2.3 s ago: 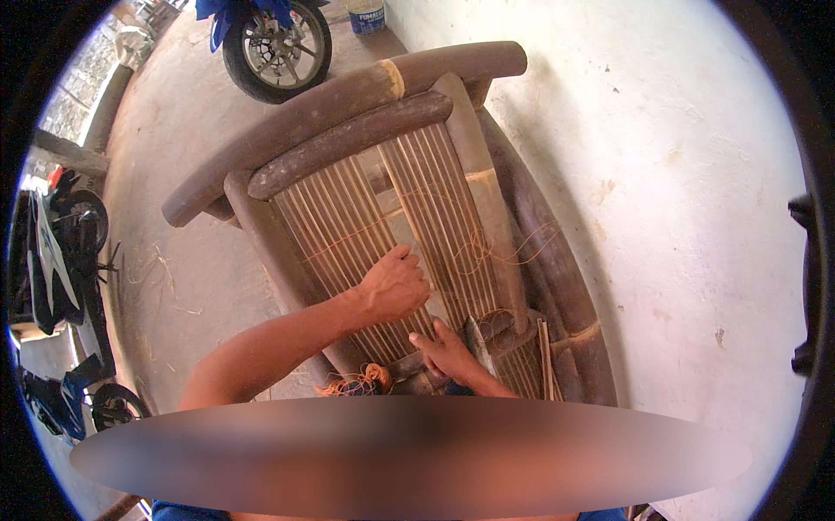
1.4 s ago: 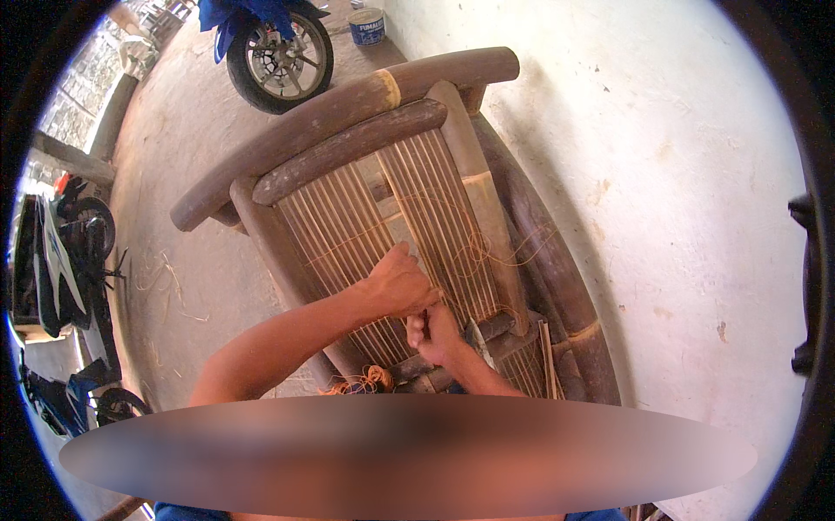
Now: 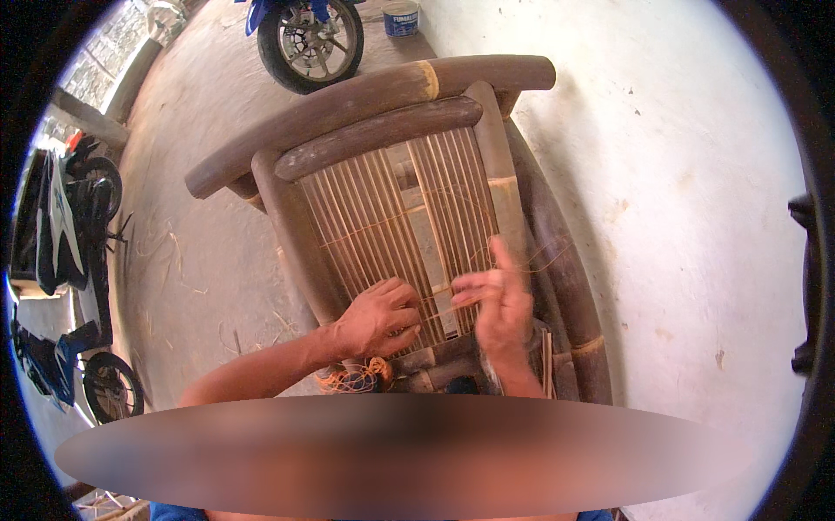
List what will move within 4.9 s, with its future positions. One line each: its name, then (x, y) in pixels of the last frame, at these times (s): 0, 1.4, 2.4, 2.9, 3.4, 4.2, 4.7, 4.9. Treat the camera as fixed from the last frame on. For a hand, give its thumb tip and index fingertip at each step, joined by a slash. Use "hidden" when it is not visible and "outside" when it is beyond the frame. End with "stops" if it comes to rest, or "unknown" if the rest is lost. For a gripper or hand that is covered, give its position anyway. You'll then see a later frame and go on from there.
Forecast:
thin orange cord: (446, 310) (442, 290) (448, 330) (434, 307) (437, 319) (496, 287) (485, 294) (479, 286)
thin bamboo slat: hidden hidden hidden (441, 261) (434, 286) (440, 316) stops
left hand: (411, 331)/(407, 320) (426, 310)/(419, 291) (439, 339)/(448, 331) (419, 273)/(441, 254) (426, 268)/(427, 255) (432, 296)/(425, 288) (440, 296)/(422, 290) (444, 297)/(426, 291)
right hand: (498, 273)/(491, 246) (476, 276)/(460, 296) (449, 319)/(456, 341) (470, 322)/(461, 321) (456, 327)/(450, 324) (547, 299)/(550, 296) (435, 354)/(443, 335) (433, 349)/(439, 334)

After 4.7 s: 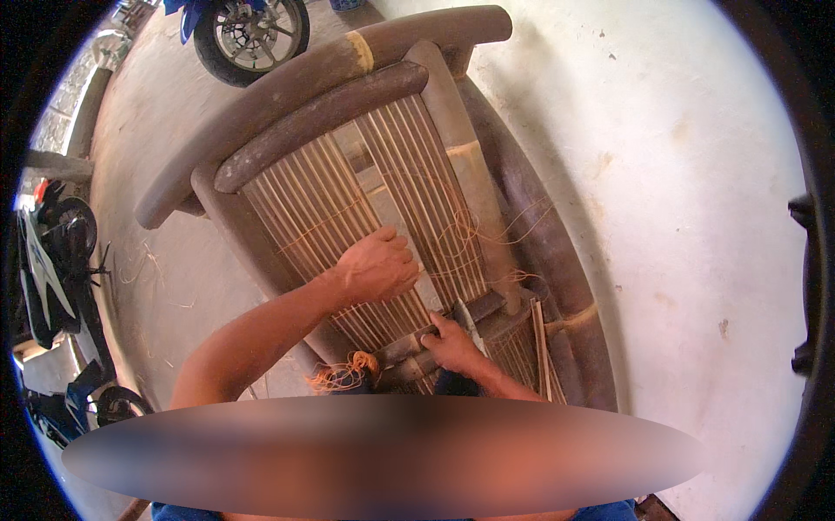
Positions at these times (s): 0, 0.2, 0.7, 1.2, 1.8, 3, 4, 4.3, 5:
thin orange cord: (463, 270) (455, 263) (447, 246) (448, 258) (433, 284) (427, 286) (421, 299) (415, 268) (423, 294)
thin bamboo slat: (421, 297) (418, 296) hidden hidden (412, 290) (377, 226) stops
left hand: (415, 279)/(396, 275) (419, 279)/(399, 275) (439, 274)/(402, 275) (437, 282)/(404, 277) (420, 280)/(406, 273) (404, 304)/(400, 293) (403, 294)/(405, 274) (408, 291)/(399, 274) (425, 309)/(429, 294)
right hand: (421, 336)/(428, 314) (418, 332)/(423, 313) (412, 276)/(408, 282) (422, 266)/(421, 283) (426, 302)/(443, 304) (444, 261)/(442, 249) (433, 302)/(434, 297) (450, 256)/(436, 278) (420, 286)/(433, 304)

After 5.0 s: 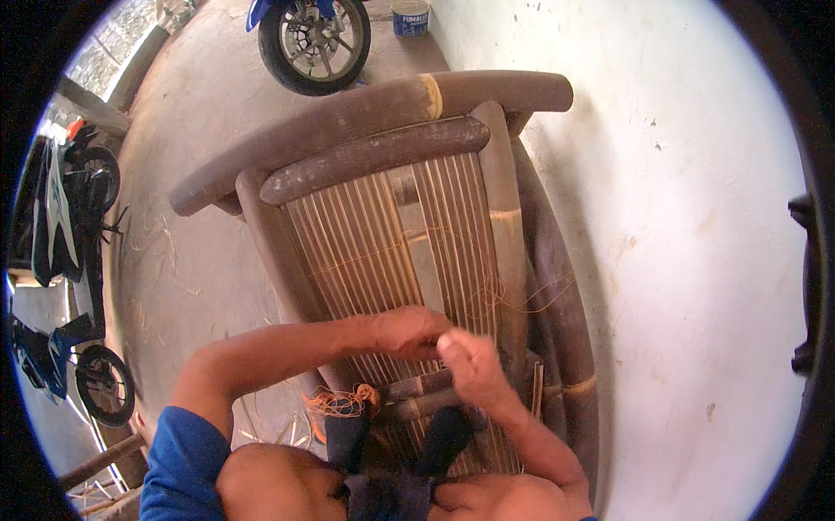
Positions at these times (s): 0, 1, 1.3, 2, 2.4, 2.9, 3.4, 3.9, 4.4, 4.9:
thin orange cord: (441, 344) (405, 340) stops
thin orange cord: (496, 287) (496, 287) (496, 287) (459, 223) (460, 220) (457, 224) (461, 233) (431, 238) (415, 238) (511, 321)
thin bamboo slat: (412, 267) (412, 267) (412, 267) (412, 267) (412, 269) (394, 263) (419, 278) hidden hidden hidden
left hand: (436, 356)/(442, 342) (395, 225)/(404, 213) (392, 230)/(401, 214) (415, 234)/(395, 227) (429, 213)/(410, 223) (424, 239)/(403, 235) (412, 238)/(397, 232) (425, 241)/(420, 240) (397, 260)/(394, 249) (381, 317)/(373, 309)
right hand: (442, 338)/(450, 356) (412, 368)/(433, 350) (429, 256)/(444, 236) (483, 217)/(498, 217) (411, 291)/(429, 263) (416, 228)/(406, 238) (423, 281)/(436, 278) (422, 242)/(414, 246) (419, 227)/(425, 229) (704, 323)/(723, 287)

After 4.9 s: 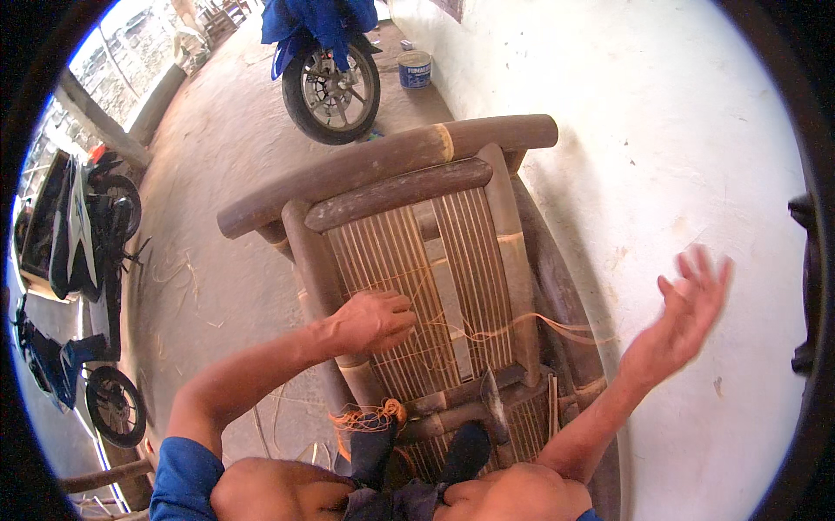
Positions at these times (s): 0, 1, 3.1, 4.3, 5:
thin orange cord: (522, 319) (439, 260) (447, 260) (517, 288) (446, 264)
thin bamboo slat: hidden hidden (450, 296) (444, 300) (435, 287)
left hand: (407, 333)/(401, 325) (427, 286)/(425, 261) (431, 259)/(442, 240) (430, 262)/(428, 253) (442, 251)/(425, 252)
right hand: (678, 282)/(694, 257) (470, 234)/(459, 255) (466, 365)/(473, 348) (598, 315)/(594, 314) (436, 268)/(427, 267)

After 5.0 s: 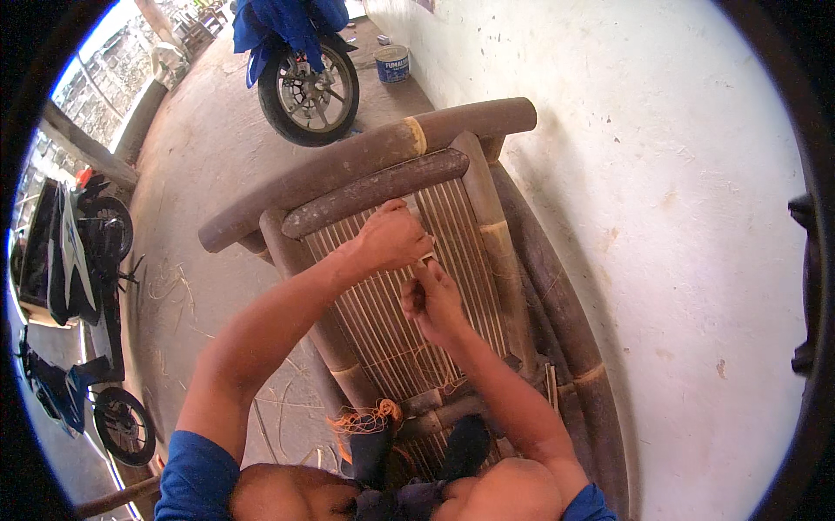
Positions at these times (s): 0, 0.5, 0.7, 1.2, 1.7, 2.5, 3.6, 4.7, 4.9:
thin orange cord: (431, 259) (432, 262) (426, 266) (431, 264) (433, 267) (498, 315) (432, 252) (410, 260) (417, 248)
left hand: (425, 246)/(409, 249) (430, 254)/(412, 256) (425, 256)/(410, 254) (425, 256)/(418, 252) (422, 271)/(422, 262) (403, 345)/(402, 334) (405, 257)/(405, 256) (404, 258)/(405, 246) (404, 257)/(402, 243)
right hand: (420, 264)/(411, 264) (417, 255)/(410, 261) (420, 281)/(424, 286) (432, 271)/(426, 282) (423, 275)/(420, 278) (602, 271)/(611, 249) (460, 254)/(446, 262) (404, 261)/(420, 277) (428, 250)/(436, 272)

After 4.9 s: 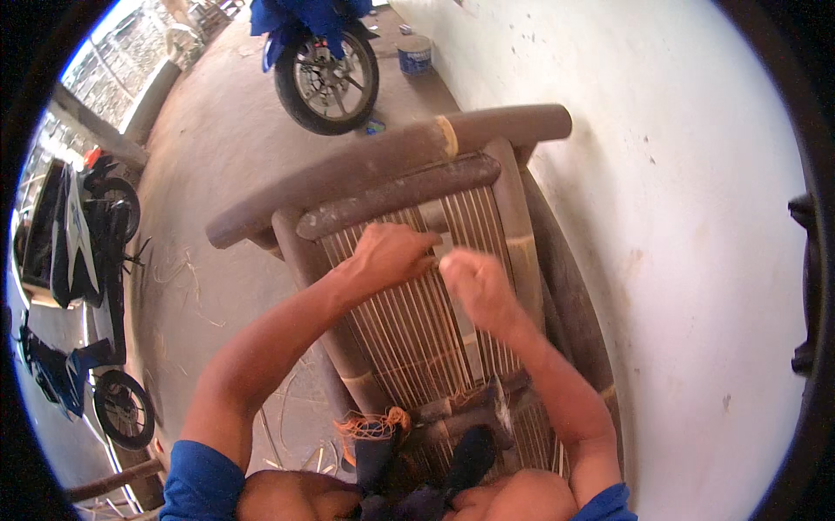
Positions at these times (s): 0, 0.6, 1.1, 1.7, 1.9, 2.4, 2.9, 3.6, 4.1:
thin orange cord: (437, 362) (437, 362) (437, 362) (468, 361) (490, 369) (529, 318) (503, 322) (480, 364) (473, 352)
thin orange cord: (440, 258) (482, 244) stops
left hand: (424, 263)/(422, 248) (444, 335)/(451, 325) (450, 336)/(442, 329) (444, 337)/(445, 327) (453, 344)/(449, 329) (481, 332)/(452, 331) (482, 344)/(444, 335) (457, 345)/(445, 333) (464, 352)/(461, 346)
right hand: (453, 262)/(459, 285) (467, 373)/(468, 370) (460, 372)/(469, 357) (478, 360)/(470, 370) (533, 360)/(524, 385) (502, 373)/(504, 364) (465, 333)/(453, 346) (493, 382)/(497, 389) (462, 353)/(457, 359)

